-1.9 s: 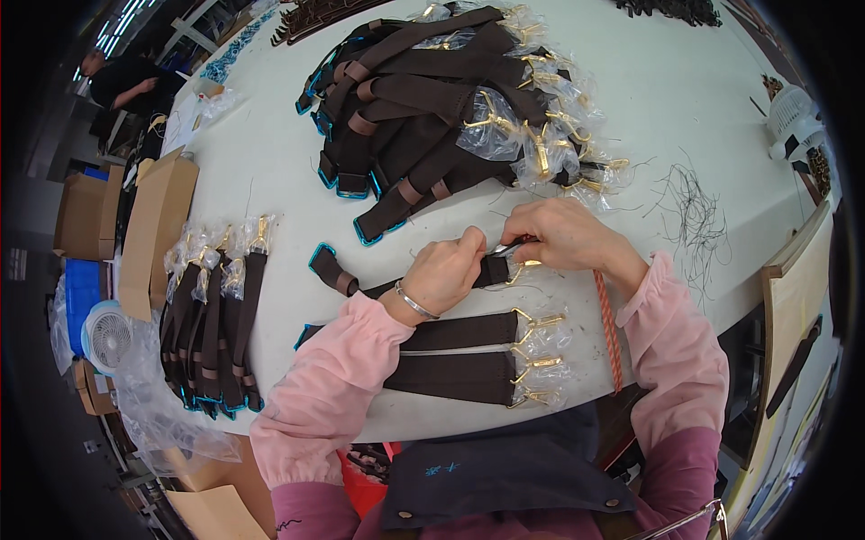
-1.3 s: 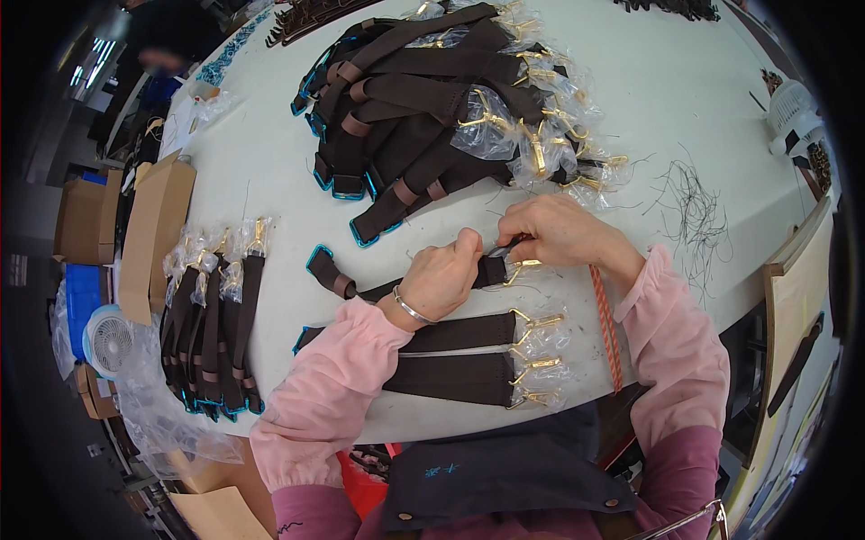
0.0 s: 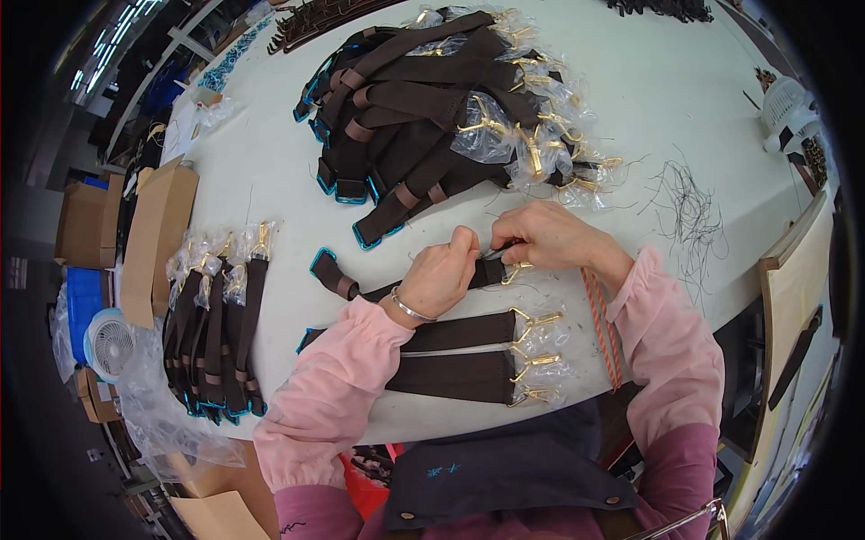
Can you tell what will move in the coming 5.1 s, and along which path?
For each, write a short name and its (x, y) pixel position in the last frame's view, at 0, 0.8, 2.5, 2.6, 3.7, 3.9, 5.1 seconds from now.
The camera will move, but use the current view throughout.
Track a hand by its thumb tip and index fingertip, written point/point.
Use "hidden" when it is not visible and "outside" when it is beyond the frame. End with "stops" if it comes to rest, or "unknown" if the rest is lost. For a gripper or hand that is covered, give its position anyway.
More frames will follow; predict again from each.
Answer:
small metal thread snips: (499, 251) (527, 282) (514, 284) (512, 285) (532, 249) (541, 243) (510, 257)
brown strap with blue buckle and gold clasp: (392, 289) (425, 288) (428, 282) (429, 281) (411, 273) (414, 276) (409, 285)
left hand: (470, 254)/(470, 244) (493, 256)/(497, 243) (506, 268)/(506, 245) (503, 269)/(504, 247) (461, 259)/(463, 249) (458, 264)/(459, 253) (486, 255)/(484, 254)
right hand: (510, 259)/(505, 244) (534, 297)/(537, 274) (519, 298)/(527, 284) (517, 298)/(526, 284) (525, 264)/(535, 247) (536, 259)/(544, 242) (520, 267)/(531, 252)

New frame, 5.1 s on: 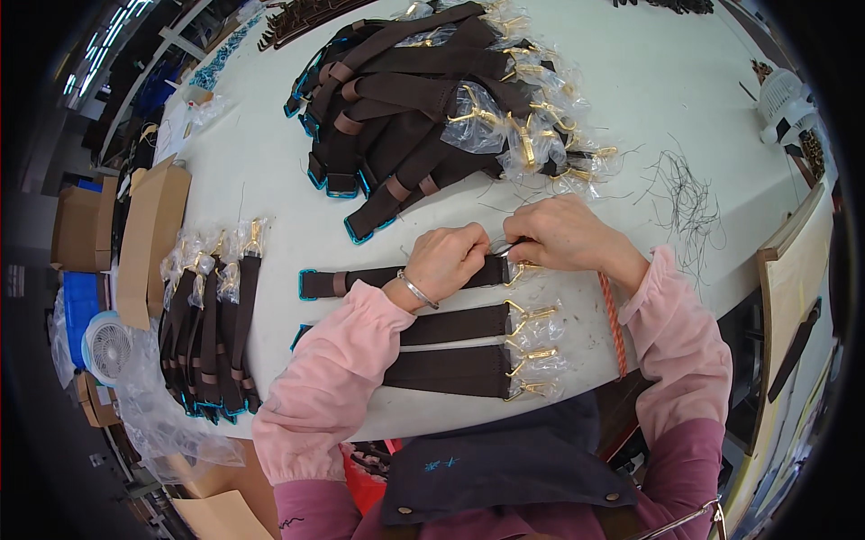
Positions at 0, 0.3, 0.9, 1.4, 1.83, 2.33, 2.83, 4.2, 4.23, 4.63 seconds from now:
small metal thread snips: (506, 248) (506, 249) (502, 250) (505, 247) (501, 249) (505, 252) (499, 250) (546, 229) (543, 227) (549, 239)
brown strap with blue buckle and gold clasp: (403, 278) (403, 276) (403, 276) (404, 277) (406, 278) (404, 279) (403, 279) (433, 268) (431, 269) (421, 267)
left hand: (480, 247)/(479, 247) (479, 246)/(477, 245) (480, 244)/(477, 245) (480, 252)/(477, 248) (482, 248)/(477, 245) (480, 244)/(474, 242) (479, 243)/(474, 241) (483, 204)/(472, 202) (484, 205)/(471, 197) (496, 254)/(496, 238)
right hand: (516, 258)/(527, 244) (515, 259)/(526, 244) (513, 261)/(525, 246) (513, 262)/(520, 244) (510, 262)/(520, 246) (512, 264)/(523, 249) (508, 263)/(519, 248) (541, 240)/(552, 234) (540, 239)/(550, 234) (544, 252)/(556, 244)

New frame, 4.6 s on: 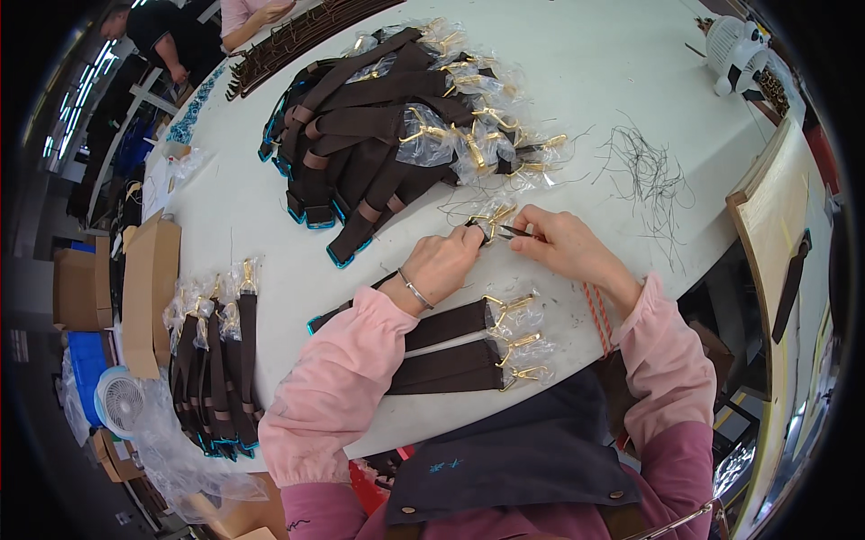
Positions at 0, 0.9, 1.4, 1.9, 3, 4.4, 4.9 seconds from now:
small metal thread snips: (518, 232) (501, 257) (488, 248) hidden (494, 252) (517, 218) (549, 250)
brown strap with blue buckle and gold clasp: (403, 279) (406, 276) (408, 281) (418, 275) (419, 275) (409, 276) (388, 302)
left hand: (472, 256)/(469, 242) (467, 255)/(458, 247) (468, 242)/(467, 228) (468, 241)/(466, 228) (479, 228)/(477, 232) (406, 283)/(397, 248) (344, 330)/(358, 287)
right hand: (515, 245)/(526, 236) (501, 273)/(508, 252) (496, 265)/(507, 254) (500, 266)/(501, 256) (501, 267)/(515, 257) (515, 224)/(529, 209) (533, 274)/(554, 261)

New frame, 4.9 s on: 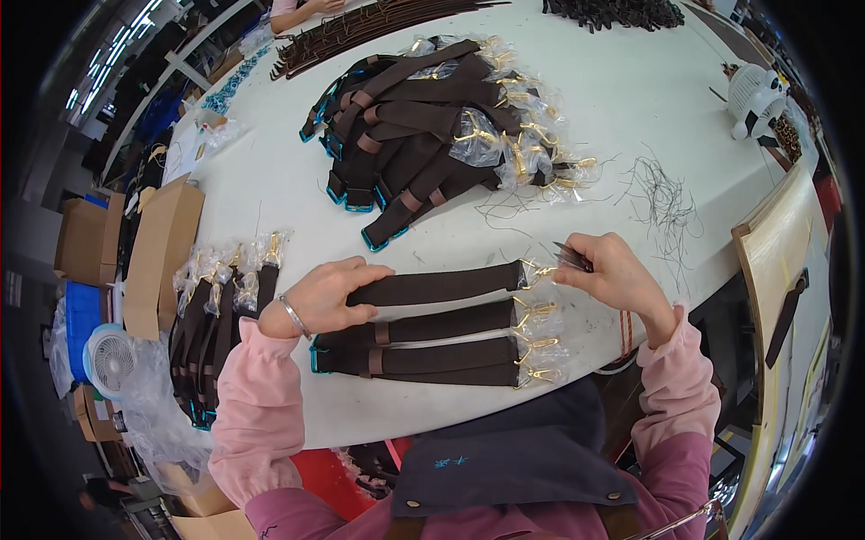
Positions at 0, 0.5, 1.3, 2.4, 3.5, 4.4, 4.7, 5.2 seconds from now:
small metal thread snips: (573, 256) (567, 233) hidden (506, 305) hidden hidden hidden hidden
brown strap with blue buckle and gold clasp: (419, 288) (436, 285) (415, 268) (385, 300) (385, 369) hidden hidden hidden
bunch of brown straps with gold clasps: (426, 343) (426, 343) (426, 343) (426, 343) (416, 392) (362, 521) (354, 495) (305, 473)
left hand: (370, 311)/(389, 271) (460, 298)/(458, 255) (440, 212)/(458, 217) (345, 320)/(332, 272) (344, 443)/(333, 429) outside (357, 517)/(356, 520) (318, 492)/(320, 499)
right hand: (557, 276)/(576, 268) (547, 247)/(562, 256) (468, 259)/(473, 253) (508, 314)/(511, 290) (566, 231)/(566, 232) (576, 218)/(577, 212) (578, 217)/(580, 211) (582, 218)/(584, 212)

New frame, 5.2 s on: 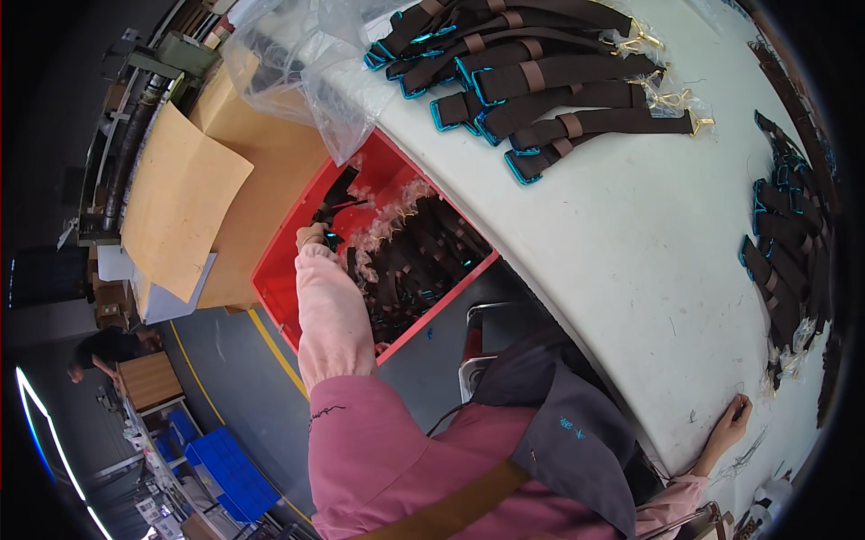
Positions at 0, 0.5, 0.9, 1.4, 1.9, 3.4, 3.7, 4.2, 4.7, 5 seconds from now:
small metal thread snips: hidden hidden hidden hidden hidden (725, 397) (721, 397) (733, 398) (723, 374) (720, 372)
bunch of brown straps with gold clasps: (337, 200) (381, 259) hidden hidden hidden hidden hidden hidden hidden hidden
brown strap with blue buckle and gold clasp: (820, 228) (820, 228) (820, 228) (820, 228) (818, 231) (704, 316) (703, 322) (699, 318) (709, 327) (710, 327)
left hand: (326, 228)/(316, 234) (386, 285)/(376, 285) (417, 299)/(402, 299) (556, 350)/(549, 341) (812, 232)/(814, 203) (673, 290)/(683, 283) (691, 337)/(704, 325) (701, 373)/(699, 350) (715, 354)/(709, 354) (721, 356)/(714, 356)
right hand: (739, 398)/(740, 396) (741, 399)/(741, 398) (735, 394)/(737, 391) (728, 396)/(742, 386) (716, 396)/(726, 387) (717, 401)/(716, 404) (716, 403)/(728, 400) (726, 401)/(739, 395) (720, 383)/(725, 380) (717, 382)/(721, 380)

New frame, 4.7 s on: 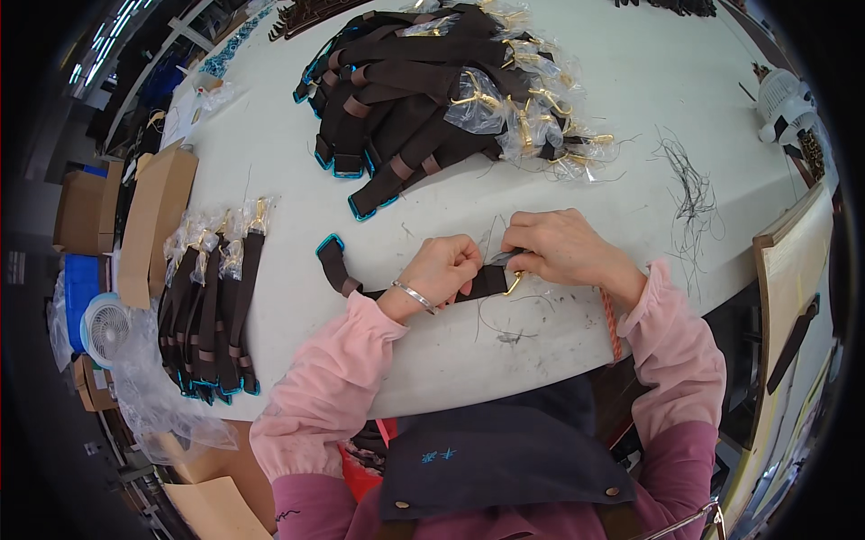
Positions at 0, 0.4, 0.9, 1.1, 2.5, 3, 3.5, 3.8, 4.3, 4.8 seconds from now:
small metal thread snips: (506, 258) (501, 262) (500, 265) (501, 265) (529, 277) (519, 277) stops
brown strap with blue buckle and gold clasp: (412, 289) (410, 290) (410, 290) (410, 291) (429, 283) stops
left hand: (477, 263)/(475, 270) (480, 258)/(478, 266) (474, 252)/(470, 260) (474, 252)/(469, 260) (498, 271)/(499, 262) (500, 263)/(506, 251) (486, 270)/(500, 255) (486, 270)/(498, 264) (497, 264)/(501, 257) (502, 257)/(504, 245)
right hand: (515, 267)/(519, 253) (511, 270)/(517, 259) (510, 272)/(518, 261) (509, 272)/(517, 260) (530, 294)/(547, 278) (524, 289)/(541, 281) (522, 292)/(540, 285) (528, 291)/(535, 284) stops

